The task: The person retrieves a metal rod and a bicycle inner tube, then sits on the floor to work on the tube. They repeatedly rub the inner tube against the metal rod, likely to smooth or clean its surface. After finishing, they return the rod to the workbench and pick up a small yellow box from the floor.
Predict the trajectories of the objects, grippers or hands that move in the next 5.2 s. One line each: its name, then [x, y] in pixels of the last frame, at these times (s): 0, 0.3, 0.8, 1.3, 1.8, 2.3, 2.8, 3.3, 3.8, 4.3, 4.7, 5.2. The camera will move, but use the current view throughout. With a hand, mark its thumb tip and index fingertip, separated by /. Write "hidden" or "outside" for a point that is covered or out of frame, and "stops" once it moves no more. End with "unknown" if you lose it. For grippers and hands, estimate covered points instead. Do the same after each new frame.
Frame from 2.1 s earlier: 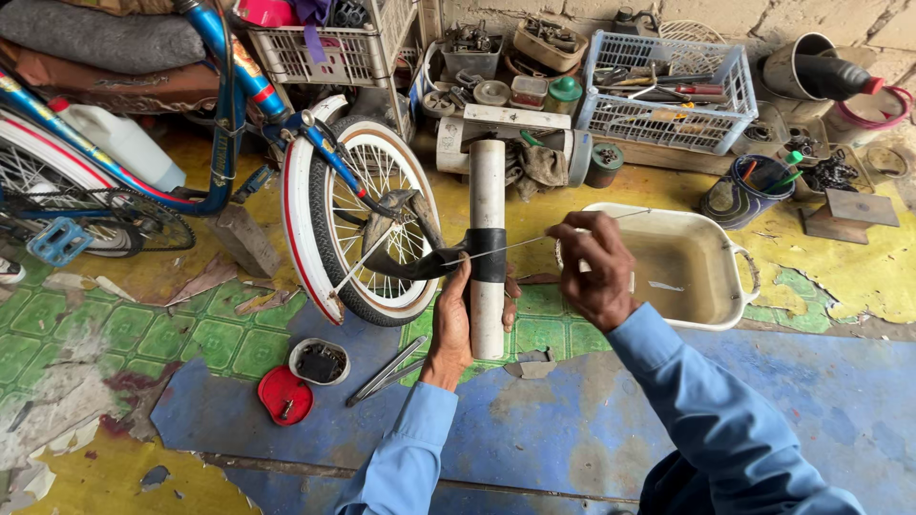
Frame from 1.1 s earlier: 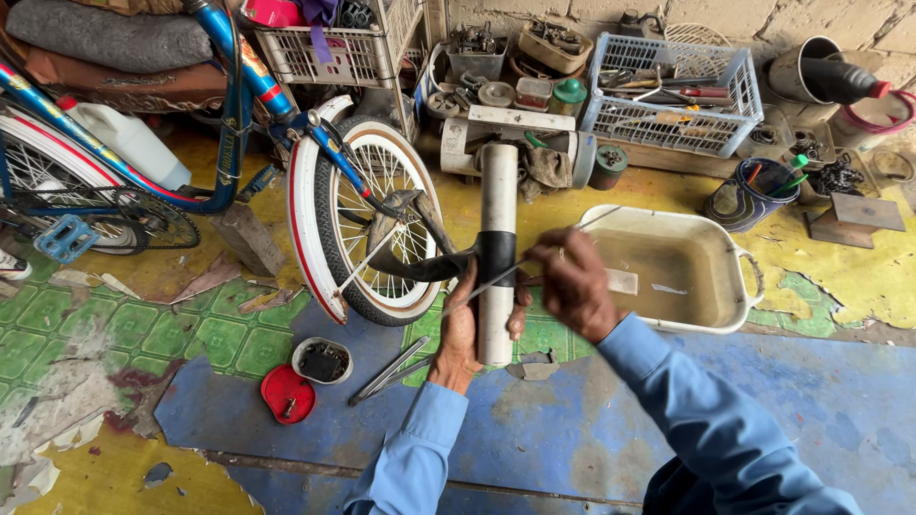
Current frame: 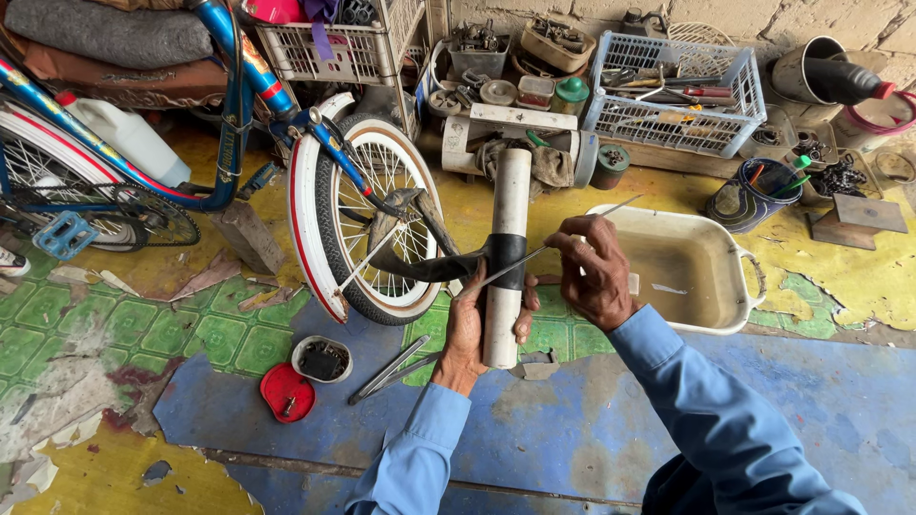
thin metal hacksaw blade: [555, 243] [552, 250] [554, 248] [551, 249] [549, 250] [545, 253] [541, 256] [544, 255] [546, 252] [546, 252] [536, 256] [529, 263]
left hand: [477, 258]/[529, 281] [474, 260]/[527, 282] [477, 261]/[526, 282] [479, 261]/[526, 282] [476, 259]/[524, 282] [476, 261]/[519, 282] [479, 262]/[517, 284] [481, 264]/[518, 283] [480, 264]/[517, 284] stops
right hand: [565, 249]/[544, 240] [564, 258]/[544, 250] [563, 255]/[550, 245] [566, 251]/[548, 246] [564, 254]/[545, 247] [560, 254]/[542, 248] [562, 274]/[542, 250] [563, 255]/[553, 253] [567, 258]/[547, 242] [563, 262]/[544, 242] [559, 268]/[541, 250] [558, 273]/[536, 251]

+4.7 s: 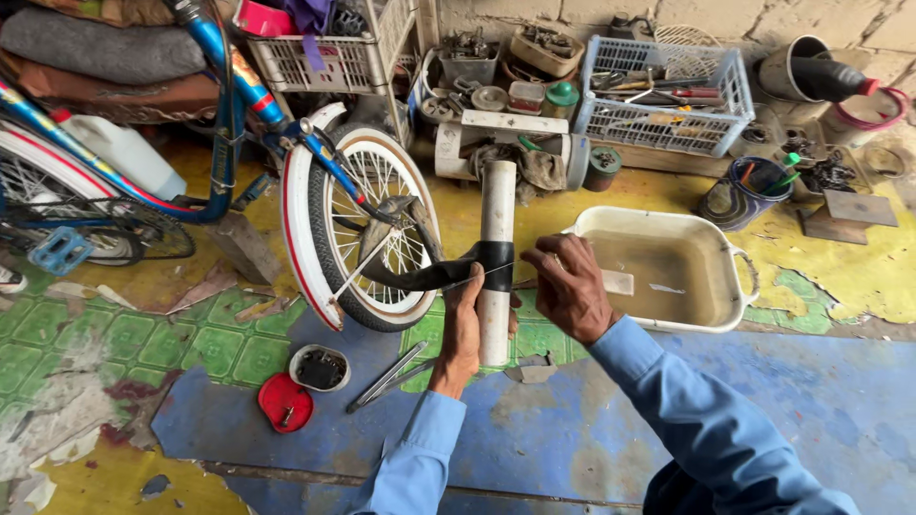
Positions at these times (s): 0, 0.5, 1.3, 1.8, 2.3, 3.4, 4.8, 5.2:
right hand: [550, 270]/[532, 253] [550, 275]/[527, 254] [549, 270]/[531, 252] [554, 266]/[533, 251] [552, 268]/[533, 252] [538, 284]/[529, 262] [544, 256]/[532, 249] [555, 260]/[533, 250]

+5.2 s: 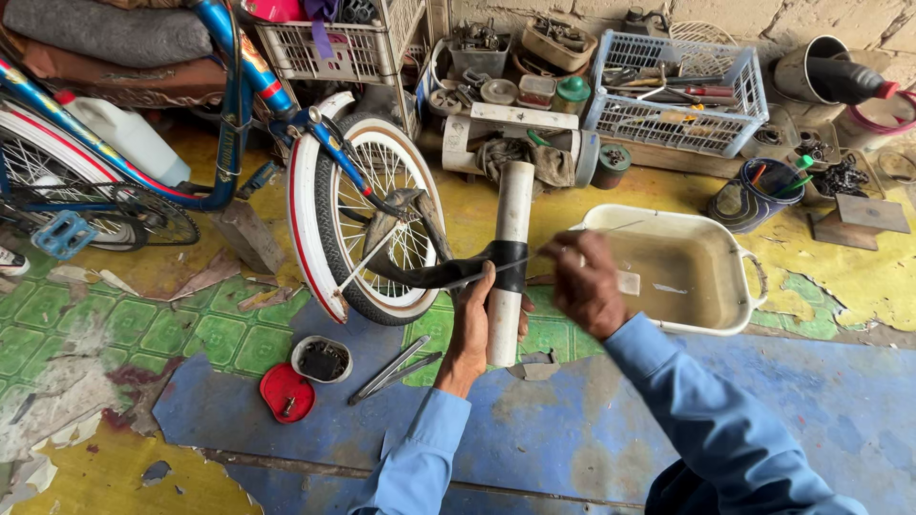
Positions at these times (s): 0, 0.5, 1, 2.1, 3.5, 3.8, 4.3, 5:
white plastic pipe: [510, 263] [508, 262] [492, 254] [494, 252] [509, 264] stops
thin metal hacksaw blade: [541, 255] [534, 261] [532, 267] [526, 273] [540, 260] [539, 260] [531, 271] [523, 281]
left hand: [487, 265]/[517, 289] [487, 262]/[516, 285] [475, 258]/[503, 275] [466, 260]/[513, 282] [480, 263]/[530, 284] stops
right hand: [565, 259]/[543, 248] [560, 267]/[539, 252] [552, 272]/[529, 257] [554, 277]/[535, 260] [557, 258]/[543, 252] [560, 259]/[544, 251] [560, 272]/[540, 261] [553, 277]/[536, 270]

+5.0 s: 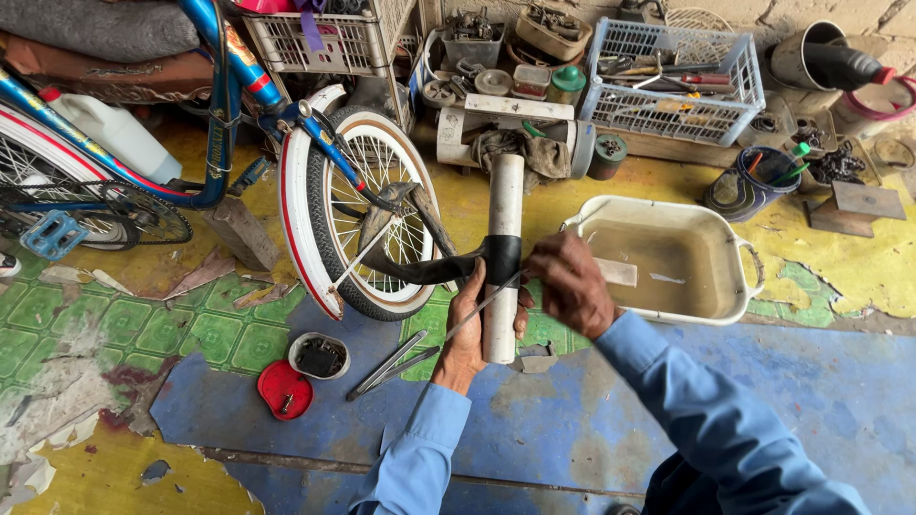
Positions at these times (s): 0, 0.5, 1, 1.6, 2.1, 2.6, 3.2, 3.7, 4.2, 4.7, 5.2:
white plastic pipe: [502, 259] [513, 284] [504, 366] [512, 354] [559, 282] [583, 298] [545, 339] [520, 318] [485, 298] [234, 229] hidden
black bicycle inner tube: [431, 270] [434, 294] [442, 336] [438, 334] [440, 340] [451, 341] [442, 365] [460, 226] stops
thin metal hacksaw blade: [520, 275] [570, 219] [550, 332] [551, 319] [614, 257] [608, 258] [556, 280] [538, 261] [511, 246] [218, 248] hidden
left hand: [475, 261]/[521, 280] [488, 277]/[534, 299] [494, 342]/[527, 368] [491, 331]/[489, 325] [475, 328]/[470, 324] [472, 327]/[475, 320] [421, 352]/[410, 358] [418, 345]/[398, 357] [518, 278]/[500, 278] [238, 167]/[251, 168] unknown
right hand: [550, 270]/[533, 263] [577, 232]/[575, 223] [514, 310]/[524, 321] [514, 300]/[523, 301] [585, 224]/[609, 231] [571, 236]/[575, 238] [528, 295]/[537, 286] [507, 272]/[516, 258] [478, 232]/[489, 249] [228, 145]/[250, 183] unknown

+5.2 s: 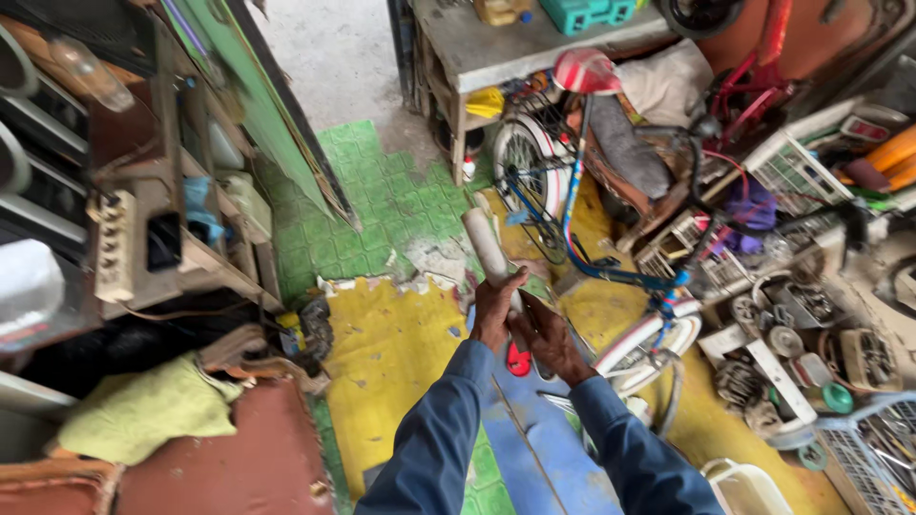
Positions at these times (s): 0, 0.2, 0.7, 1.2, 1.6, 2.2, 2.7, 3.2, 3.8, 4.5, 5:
white plastic pipe: [499, 279] [451, 246] [409, 180] [430, 109] [444, 90] [455, 27] [466, 15] outside outside outside outside
left hand: [530, 261]/[526, 266] [470, 224]/[468, 234] [419, 144]/[422, 159] [446, 64]/[448, 78] [458, 41]/[460, 60] outside outside outside outside outside outside
right hand: [515, 313]/[519, 292] [457, 280]/[467, 256] [420, 200]/[427, 195] [438, 118]/[448, 111] [454, 88]/[459, 91] [454, 11]/[455, 32] outside/[462, 3] outside outside outside outside

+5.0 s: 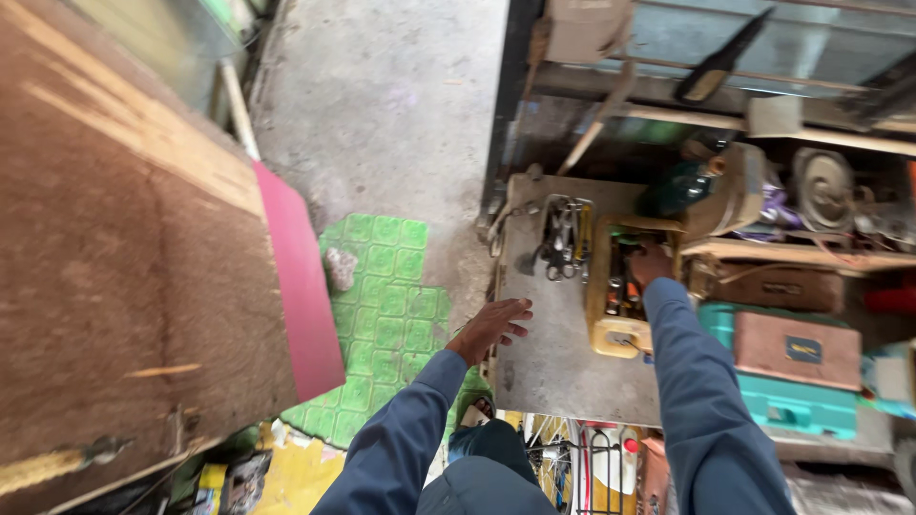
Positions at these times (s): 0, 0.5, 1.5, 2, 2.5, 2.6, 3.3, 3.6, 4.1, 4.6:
black-handled scissors: [560, 246] [560, 246] [560, 246] [560, 246] [545, 266] [526, 278] [286, 458] outside outside outside
left hand: [525, 300]/[532, 304] [521, 303]/[531, 306] [525, 303]/[534, 307] [502, 302]/[513, 306] [483, 320]/[498, 324] [466, 326]/[483, 329] [234, 475]/[265, 472] outside outside outside
right hand: [629, 234]/[636, 224] [679, 238]/[676, 228] [609, 239]/[614, 240] [551, 258]/[564, 265] [549, 283]/[554, 290] [524, 294]/[531, 300] [307, 453]/[313, 445] outside/[224, 510] outside outside

